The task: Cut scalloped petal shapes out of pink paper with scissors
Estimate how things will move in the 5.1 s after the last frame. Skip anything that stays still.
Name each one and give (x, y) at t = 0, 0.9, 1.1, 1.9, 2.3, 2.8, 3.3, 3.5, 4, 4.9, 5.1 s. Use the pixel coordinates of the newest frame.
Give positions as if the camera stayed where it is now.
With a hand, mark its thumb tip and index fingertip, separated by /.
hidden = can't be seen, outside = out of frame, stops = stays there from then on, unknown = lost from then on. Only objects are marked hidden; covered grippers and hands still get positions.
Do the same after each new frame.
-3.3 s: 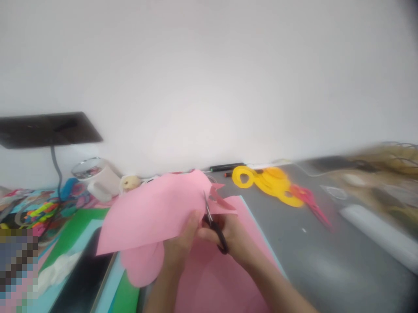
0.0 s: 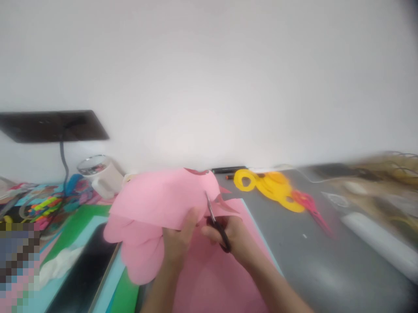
pink paper piece: (167, 199) (168, 196) (169, 196) (172, 195) (173, 192) (173, 189) (169, 186) (173, 187) stops
left hand: (195, 209)/(188, 218) (197, 208)/(189, 207) unknown
right hand: (200, 232)/(215, 239) (198, 232)/(214, 226) (199, 231)/(218, 225) (203, 232)/(220, 226) (204, 232)/(215, 228) (204, 232)/(215, 228) (198, 233)/(214, 226) (199, 231)/(213, 222) (199, 231)/(211, 220) (202, 232)/(213, 225) (202, 233)/(213, 226)

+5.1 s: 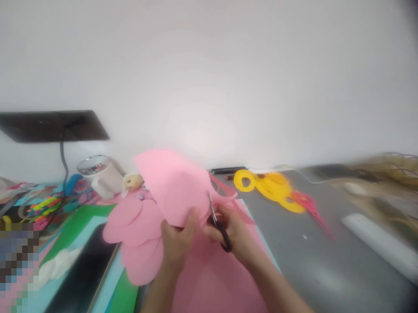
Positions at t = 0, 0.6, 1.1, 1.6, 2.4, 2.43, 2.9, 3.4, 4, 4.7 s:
pink paper piece: (175, 185) (177, 182) (184, 184) (184, 183) (186, 181) (186, 181) (187, 179) (185, 180) (192, 181) (193, 182)
left hand: (198, 208)/(194, 222) (198, 208)/(192, 232) (201, 210)/(194, 233) (201, 210)/(194, 235) (198, 208)/(192, 235) (198, 208)/(192, 235) (196, 208)/(190, 233) (198, 207)/(194, 240) (201, 209)/(197, 238) (202, 209)/(197, 238)
right hand: (202, 233)/(213, 226) (203, 234)/(211, 226) (200, 232)/(212, 220) (199, 232)/(210, 221) (206, 233)/(214, 224) (207, 233)/(214, 224) (211, 232)/(211, 224) unknown

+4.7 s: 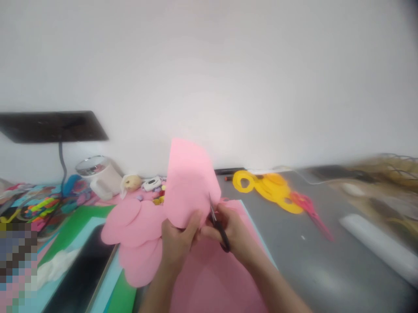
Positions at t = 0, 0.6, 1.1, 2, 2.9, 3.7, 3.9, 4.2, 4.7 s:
pink paper piece: (191, 183) (192, 181) (192, 179) (191, 181) (198, 182) (201, 181) stops
left hand: (200, 210)/(196, 239) (198, 210)/(190, 238) (197, 210)/(188, 237) (196, 209)/(191, 231) (199, 211)/(197, 220) (197, 211)/(188, 237) stops
right hand: (197, 232)/(219, 225) (200, 232)/(217, 227) (202, 231)/(210, 226) (199, 235)/(206, 226) (199, 234)/(216, 230) (200, 233)/(212, 230) (200, 234)/(209, 229) stops

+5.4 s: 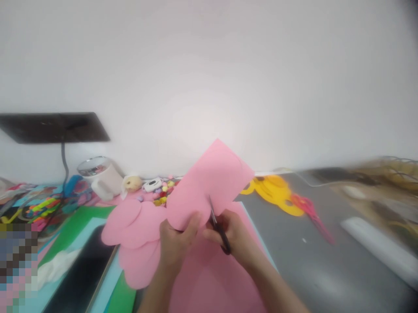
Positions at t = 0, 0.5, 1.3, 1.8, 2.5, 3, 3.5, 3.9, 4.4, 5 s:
pink paper piece: (208, 185) (209, 185) (210, 184) (211, 185) (215, 190) stops
right hand: (197, 235)/(216, 231) (199, 235)/(218, 233) (201, 235)/(215, 235) (201, 234)/(212, 235) (197, 233)/(209, 230) (198, 232)/(207, 221) (197, 234)/(209, 224) (198, 232)/(211, 226) (199, 231)/(211, 228) (198, 233)/(210, 229)

